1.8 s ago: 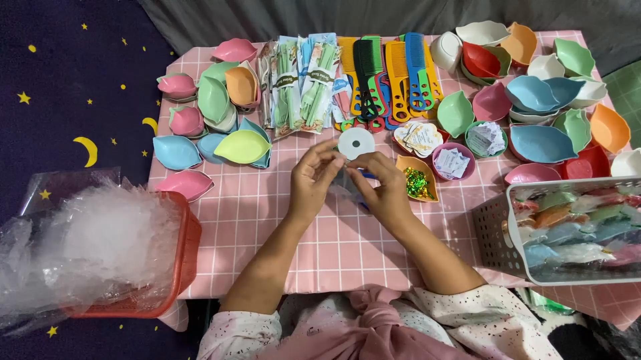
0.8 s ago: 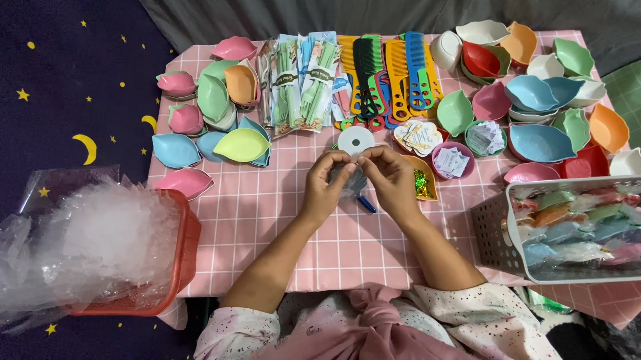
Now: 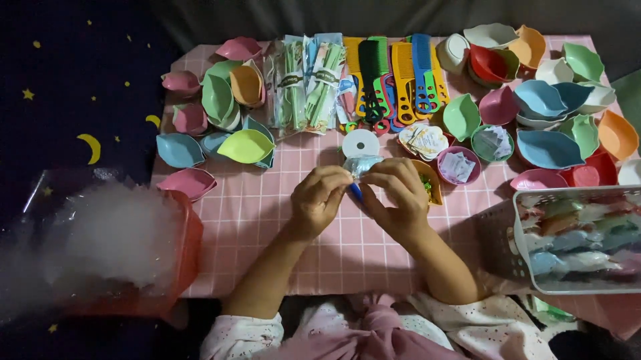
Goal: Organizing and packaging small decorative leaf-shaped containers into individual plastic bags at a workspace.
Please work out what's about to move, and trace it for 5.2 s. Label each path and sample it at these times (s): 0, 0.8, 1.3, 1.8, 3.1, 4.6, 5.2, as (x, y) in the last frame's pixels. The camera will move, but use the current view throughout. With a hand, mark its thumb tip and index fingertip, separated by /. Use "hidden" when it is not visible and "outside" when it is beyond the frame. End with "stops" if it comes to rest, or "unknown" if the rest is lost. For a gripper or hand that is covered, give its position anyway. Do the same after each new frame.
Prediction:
blue leaf dish in clear plastic bag: (363, 168) (356, 171) (356, 168) (349, 170) stops
left hand: (347, 183)/(353, 180) (353, 182)/(361, 179) (346, 179)/(350, 181) (350, 179)/(354, 185) (358, 185)/(363, 189) (361, 191)/(371, 196) (362, 186)/(366, 189)
right hand: (361, 181)/(360, 180) (360, 184)/(364, 181) (360, 186)/(359, 184) (359, 183)/(357, 180) (360, 191)/(365, 188) (368, 199)/(370, 194) (367, 191)/(366, 184)

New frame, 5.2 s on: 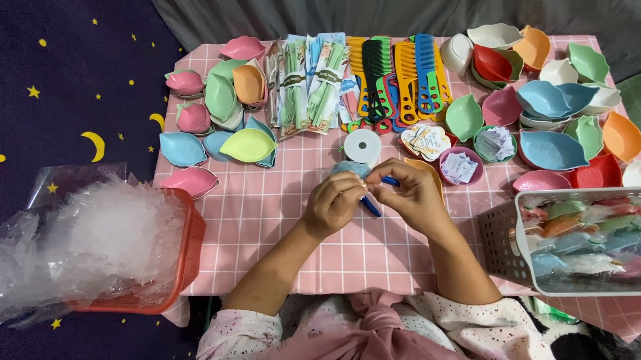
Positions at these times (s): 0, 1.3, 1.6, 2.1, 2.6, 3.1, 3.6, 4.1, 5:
blue leaf dish in clear plastic bag: (350, 172) (362, 187) (357, 190) (356, 195) (358, 199) (359, 199) (356, 199) (354, 194) (356, 201)
left hand: (363, 185)/(367, 189) (349, 174)/(351, 173) (350, 176)/(347, 165) (352, 170)/(351, 169) (351, 170)/(348, 175) (347, 166)/(351, 166) (352, 169)/(350, 154) (356, 172)/(356, 169) (351, 169)/(349, 169)
right hand: (369, 191)/(367, 184) (365, 177)/(365, 172) (356, 174)/(356, 173) (356, 177)/(358, 177) (350, 181)/(354, 180) (353, 178)/(352, 177) (355, 179)/(358, 176) (362, 171)/(363, 167) (349, 179)/(356, 177)

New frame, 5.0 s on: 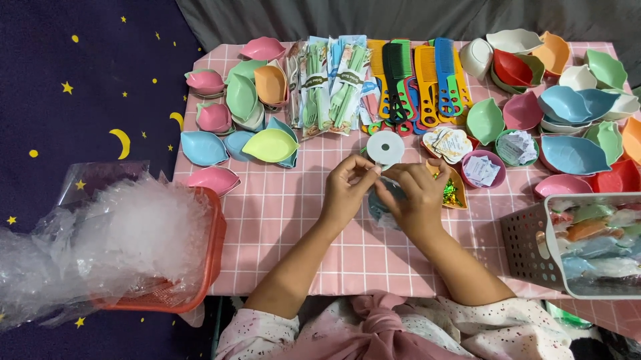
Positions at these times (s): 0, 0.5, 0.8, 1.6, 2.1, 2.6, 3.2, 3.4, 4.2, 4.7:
right hand: (378, 179)/(385, 177) (378, 177)/(388, 181) (374, 177)/(378, 175) (385, 171)/(384, 172) (386, 171)/(387, 170) (385, 168)/(385, 166) (386, 167)/(385, 169) (387, 168)/(387, 169) (377, 176)/(384, 172) (379, 178)/(383, 177)

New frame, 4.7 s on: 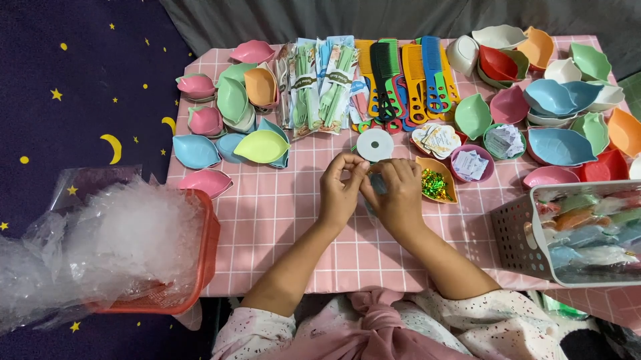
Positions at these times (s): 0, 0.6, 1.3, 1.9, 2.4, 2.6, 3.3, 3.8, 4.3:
left hand: (362, 162)/(361, 164) (367, 170)/(367, 163) (365, 165)/(367, 163) (369, 166)/(365, 167) (361, 163)/(362, 161) (366, 163)/(367, 162) (368, 164)/(369, 164) (367, 162)/(369, 162) (375, 176)/(374, 164)
right hand: (367, 175)/(371, 173) (369, 173)/(373, 170) (369, 173)/(376, 171) (367, 176)/(374, 173) (362, 178)/(373, 176) (364, 178)/(373, 176) (369, 176)/(374, 175) (365, 172)/(367, 169) (380, 172)/(377, 139)

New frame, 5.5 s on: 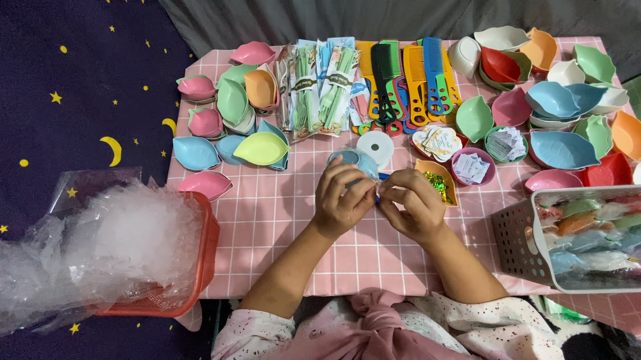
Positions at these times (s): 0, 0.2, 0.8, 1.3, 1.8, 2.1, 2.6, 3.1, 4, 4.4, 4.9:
blue leaf dish in clear plastic bag: (354, 167) (359, 168) (354, 166) (358, 164) (363, 162) (365, 160) (364, 167) (371, 169) (374, 161) (372, 159) (377, 168)
right hand: (381, 187)/(379, 193) (380, 187)/(377, 194) (386, 182)/(390, 179) (385, 180)/(389, 177) (375, 188)/(387, 176) (375, 188)/(382, 181) (378, 185)/(392, 175) (380, 185)/(387, 175) (380, 185)/(384, 166) (379, 182)/(378, 175) (379, 177)/(375, 174)

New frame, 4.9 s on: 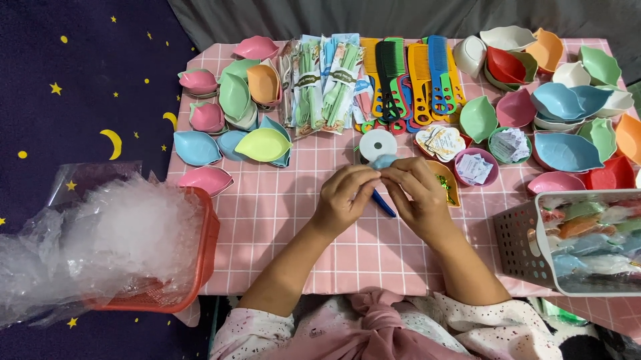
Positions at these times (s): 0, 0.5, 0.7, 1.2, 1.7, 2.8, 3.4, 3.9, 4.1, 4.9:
blue leaf dish in clear plastic bag: (382, 166) (371, 187) (372, 192) (377, 198) (376, 196) (372, 192) (368, 190) (364, 181) (357, 165) (358, 165)
left hand: (374, 178)/(379, 173) (370, 173)/(376, 171) (374, 172)/(375, 170) (371, 172)/(373, 171) (367, 169)/(375, 169) (375, 173)/(364, 156) (373, 169)/(372, 166) (378, 174)/(378, 168) (376, 176)/(376, 178) (376, 187)/(377, 191)
right hand: (383, 175)/(379, 172) (381, 178)/(376, 173) (379, 177)/(374, 174) (374, 182)/(376, 178) (378, 176)/(379, 172) (377, 175)/(380, 172) (379, 166)/(375, 164) (381, 169)/(380, 168) (382, 190)/(383, 192) (394, 186)/(390, 178)

